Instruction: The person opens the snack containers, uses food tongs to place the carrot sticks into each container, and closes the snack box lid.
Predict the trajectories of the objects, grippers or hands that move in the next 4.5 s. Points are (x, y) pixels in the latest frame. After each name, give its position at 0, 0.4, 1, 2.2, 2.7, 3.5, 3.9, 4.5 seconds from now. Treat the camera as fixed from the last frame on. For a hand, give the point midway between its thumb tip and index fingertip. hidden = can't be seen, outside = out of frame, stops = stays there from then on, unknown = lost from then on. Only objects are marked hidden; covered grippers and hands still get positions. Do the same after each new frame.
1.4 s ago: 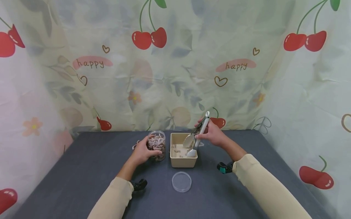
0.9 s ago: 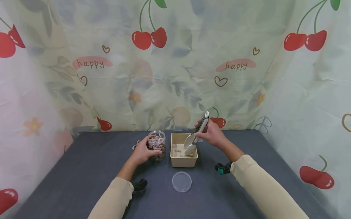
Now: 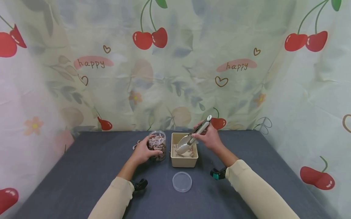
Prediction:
white and steel food tongs: (195, 134) (194, 134) (196, 135) (197, 121) (186, 114) (180, 117) (189, 116) (207, 116)
right hand: (194, 129) (195, 129) (196, 129) (198, 116) (189, 108) (184, 110) (191, 111) (210, 111)

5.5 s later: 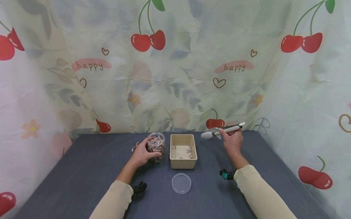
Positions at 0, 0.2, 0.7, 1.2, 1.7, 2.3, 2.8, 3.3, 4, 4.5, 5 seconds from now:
white and steel food tongs: (222, 130) (224, 131) (225, 135) (227, 139) (229, 147) (226, 151) stops
right hand: (223, 126) (225, 127) (227, 131) (234, 135) (236, 146) (233, 156) (231, 161) (230, 161) (206, 165) (193, 172) (185, 174)

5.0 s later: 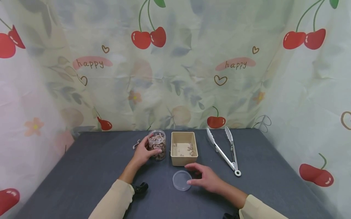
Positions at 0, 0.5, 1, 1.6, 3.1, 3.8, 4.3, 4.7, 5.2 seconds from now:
round clear plastic lid: (182, 180) (182, 180) (182, 181) (182, 181) (178, 175) (173, 148) (175, 129) (172, 130) (161, 134)
right hand: (186, 172) (181, 176) (181, 178) (181, 178) (178, 173) (172, 148) (173, 130) (170, 130) (160, 134)

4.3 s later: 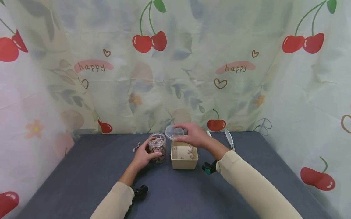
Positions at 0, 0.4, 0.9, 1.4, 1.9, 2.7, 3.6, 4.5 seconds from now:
round clear plastic lid: (175, 132) (172, 132) (162, 137) (157, 140) stops
right hand: (174, 133) (170, 133) (161, 137) (155, 141) (157, 142) stops

